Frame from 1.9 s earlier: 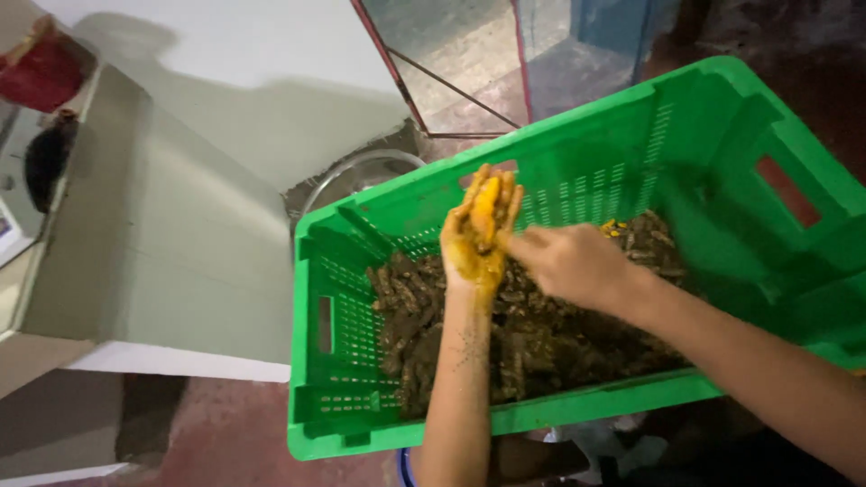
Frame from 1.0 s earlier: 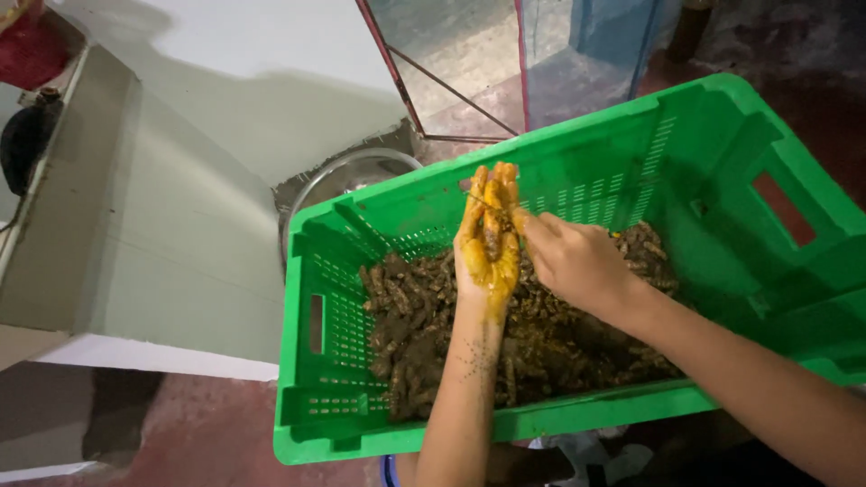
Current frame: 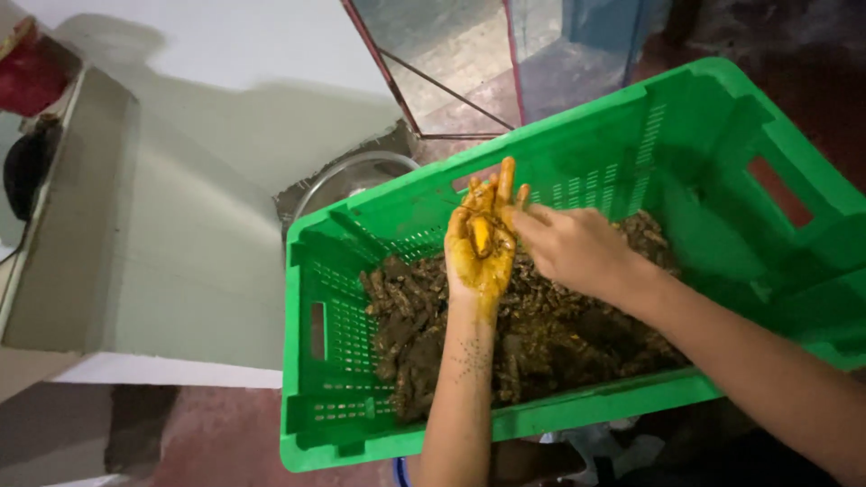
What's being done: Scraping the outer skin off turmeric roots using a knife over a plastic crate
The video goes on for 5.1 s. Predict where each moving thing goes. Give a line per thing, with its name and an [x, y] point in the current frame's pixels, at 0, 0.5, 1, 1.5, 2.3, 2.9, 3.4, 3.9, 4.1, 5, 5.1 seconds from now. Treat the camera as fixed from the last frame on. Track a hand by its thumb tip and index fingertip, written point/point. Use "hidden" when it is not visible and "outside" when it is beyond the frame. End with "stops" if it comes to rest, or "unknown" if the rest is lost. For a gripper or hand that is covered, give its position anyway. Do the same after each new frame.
small knife: [492, 212] [501, 234] [499, 199] [482, 246] [489, 248] [495, 211] [485, 252] [486, 259] [491, 241] [482, 258] [482, 254]
long peeled turmeric root: [480, 229] [476, 225] [478, 223] [474, 217] [471, 231] [473, 217] [466, 213] [471, 216] [472, 207] [467, 214] [465, 212]
left hand: [473, 198]/[476, 178] [465, 200]/[471, 182] [465, 201]/[470, 168] [465, 199]/[460, 172] [460, 205]/[463, 184] [465, 208]/[458, 172] [453, 207]/[450, 175] [460, 209]/[457, 172] [459, 205]/[455, 168] [456, 205]/[449, 171] [452, 207]/[447, 173]
right hand: [533, 236]/[503, 212] [524, 256]/[500, 238] [532, 219]/[528, 223] [520, 256]/[495, 242] [521, 263]/[503, 255] [522, 233]/[518, 222] [512, 265]/[500, 257] [514, 268]/[505, 259] [519, 260]/[509, 250] stops

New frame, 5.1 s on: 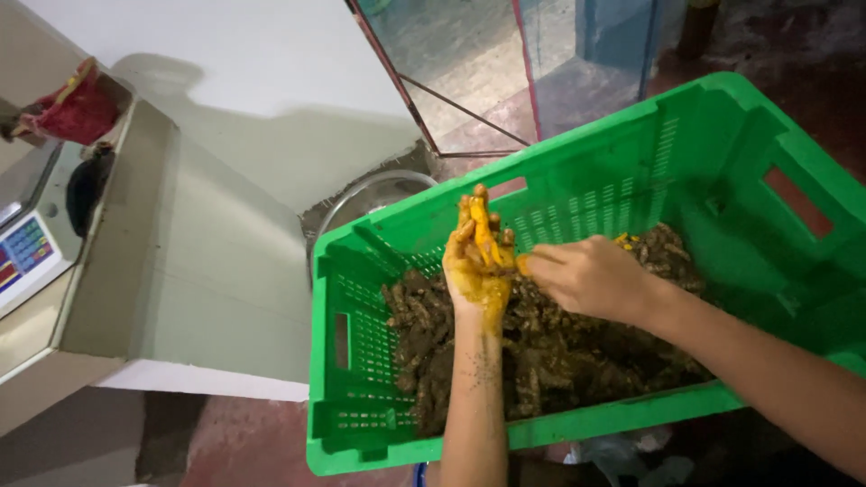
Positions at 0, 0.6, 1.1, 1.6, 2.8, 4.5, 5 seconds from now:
small knife: [501, 271] [510, 231] [508, 271] [500, 262] outside hidden hidden
long peeled turmeric root: [483, 231] [496, 233] [481, 237] [474, 236] outside outside outside
left hand: [470, 226]/[466, 195] [483, 224]/[474, 190] [468, 242]/[469, 210] [476, 231]/[476, 205] [572, 259]/[562, 279] [498, 329]/[487, 320] [528, 317]/[534, 306]
right hand: [540, 274]/[529, 271] [534, 247]/[531, 240] [526, 275]/[517, 275] [534, 263]/[520, 251] outside unknown

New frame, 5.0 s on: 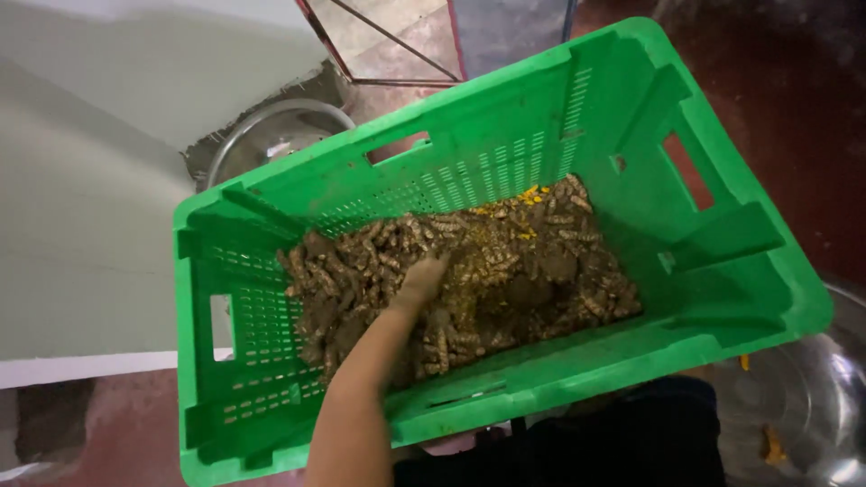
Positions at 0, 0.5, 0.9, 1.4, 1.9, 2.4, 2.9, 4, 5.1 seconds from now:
small knife: hidden hidden [433, 201] [427, 241] [417, 226] [420, 269] [414, 265] [413, 233] [399, 260]
short knobby turmeric root: hidden [498, 272] [426, 245] [424, 250] [414, 243] [407, 242] [410, 242] [408, 241] [404, 228]
left hand: [440, 267]/[446, 255] [484, 254]/[493, 238] [412, 207]/[435, 206] [391, 211]/[443, 210] [377, 212]/[432, 206] [352, 216]/[432, 211] [353, 216]/[434, 210] [391, 208]/[423, 192] [344, 217]/[404, 189]

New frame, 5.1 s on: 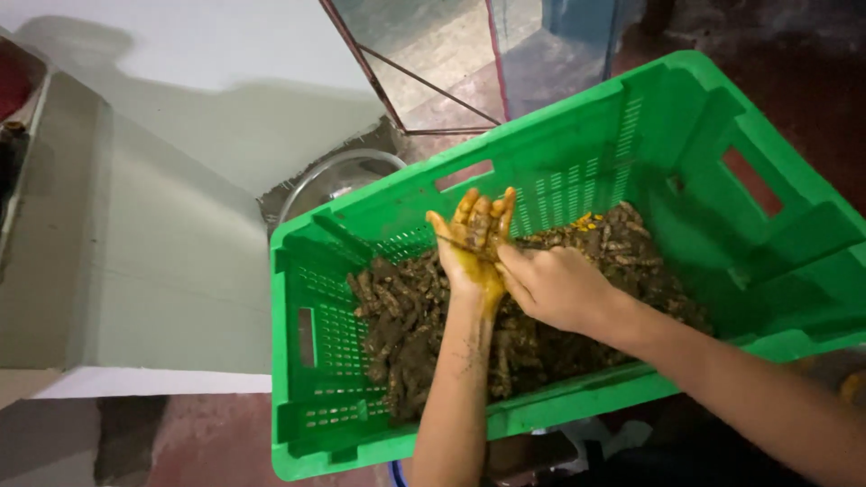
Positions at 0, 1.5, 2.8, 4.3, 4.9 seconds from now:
small knife: [476, 252] [498, 237] [502, 230] [500, 223] [500, 245]
left hand: [428, 217]/[480, 192] [415, 210]/[476, 193] [427, 210]/[481, 203] [478, 210]/[481, 197] [464, 221]/[469, 218]
right hand: [515, 266]/[504, 246] [514, 258]/[505, 243] [519, 252]/[509, 230] [521, 246]/[524, 234] [513, 263]/[500, 251]

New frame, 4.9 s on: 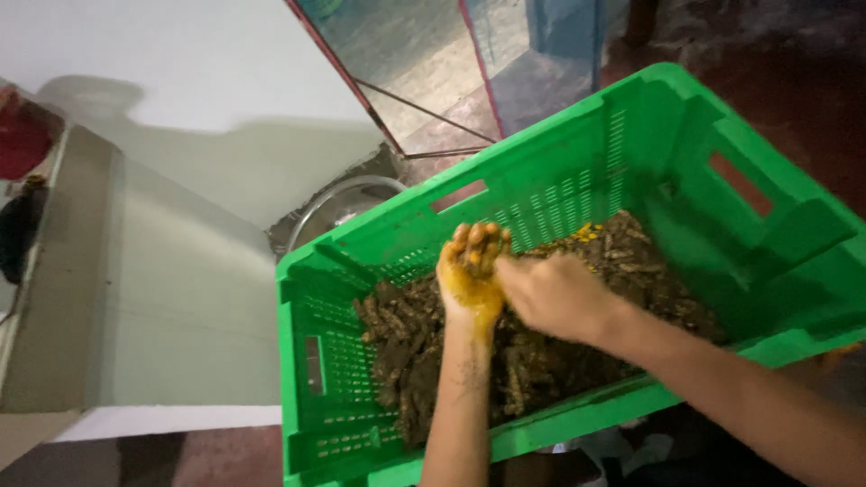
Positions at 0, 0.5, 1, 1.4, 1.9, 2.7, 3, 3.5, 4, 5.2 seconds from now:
small knife: [492, 261] [495, 262] [478, 270] [478, 259] [476, 258] [483, 264] [465, 284] [469, 284] [468, 285] [479, 273]
short knobby turmeric root: [478, 254] [472, 255] [474, 251] [471, 266] [467, 263] [458, 260] [454, 257] [458, 257] [458, 258] [468, 254]
left hand: [458, 240]/[462, 237] [454, 239]/[456, 237] [454, 234]/[457, 231] [452, 243]/[451, 222] [451, 240]/[442, 237] [425, 250]/[434, 235] [416, 248]/[432, 235] [426, 244]/[441, 236] [413, 241]/[435, 228] [459, 238]/[456, 223]
right hand: [507, 279]/[494, 267] [511, 284]/[487, 260] [505, 282]/[489, 262] [502, 275]/[490, 257] [500, 276]/[491, 260] [502, 288]/[491, 271] [501, 292]/[484, 275] [509, 296]/[493, 281] [502, 296]/[481, 275] [507, 284]/[497, 273]

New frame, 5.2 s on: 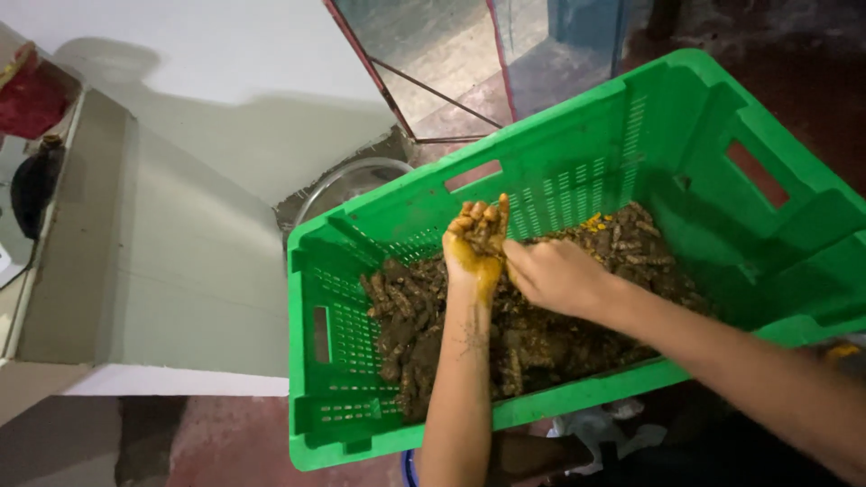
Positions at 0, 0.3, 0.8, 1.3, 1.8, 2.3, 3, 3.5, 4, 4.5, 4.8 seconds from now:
small knife: [492, 250] [494, 214] [480, 259] [479, 257] [484, 244] [502, 223] [496, 230] [500, 212] [487, 233] [490, 254] [488, 227]
short knobby turmeric root: [482, 233] [475, 229] [464, 232] [468, 228] [477, 220] [483, 224] [475, 226] [485, 230] [494, 234] [486, 242] [484, 236]
left hand: [473, 216]/[471, 202] [469, 209]/[470, 199] [447, 200]/[458, 203] [449, 201]/[467, 202] [447, 193]/[481, 178] [436, 198]/[501, 183] [420, 206]/[499, 195] [444, 197]/[483, 202] [469, 206]/[489, 210] [446, 216]/[479, 213] [444, 213]/[486, 208]
right hand: [520, 262]/[510, 252] [518, 239]/[516, 228] [511, 271]/[503, 256] [506, 269]/[495, 253] [505, 262]/[496, 241] [519, 243]/[507, 225] [517, 253]/[518, 250] [517, 240]/[518, 223] [512, 249]/[508, 240] [513, 269]/[520, 272] [507, 255]/[506, 246]

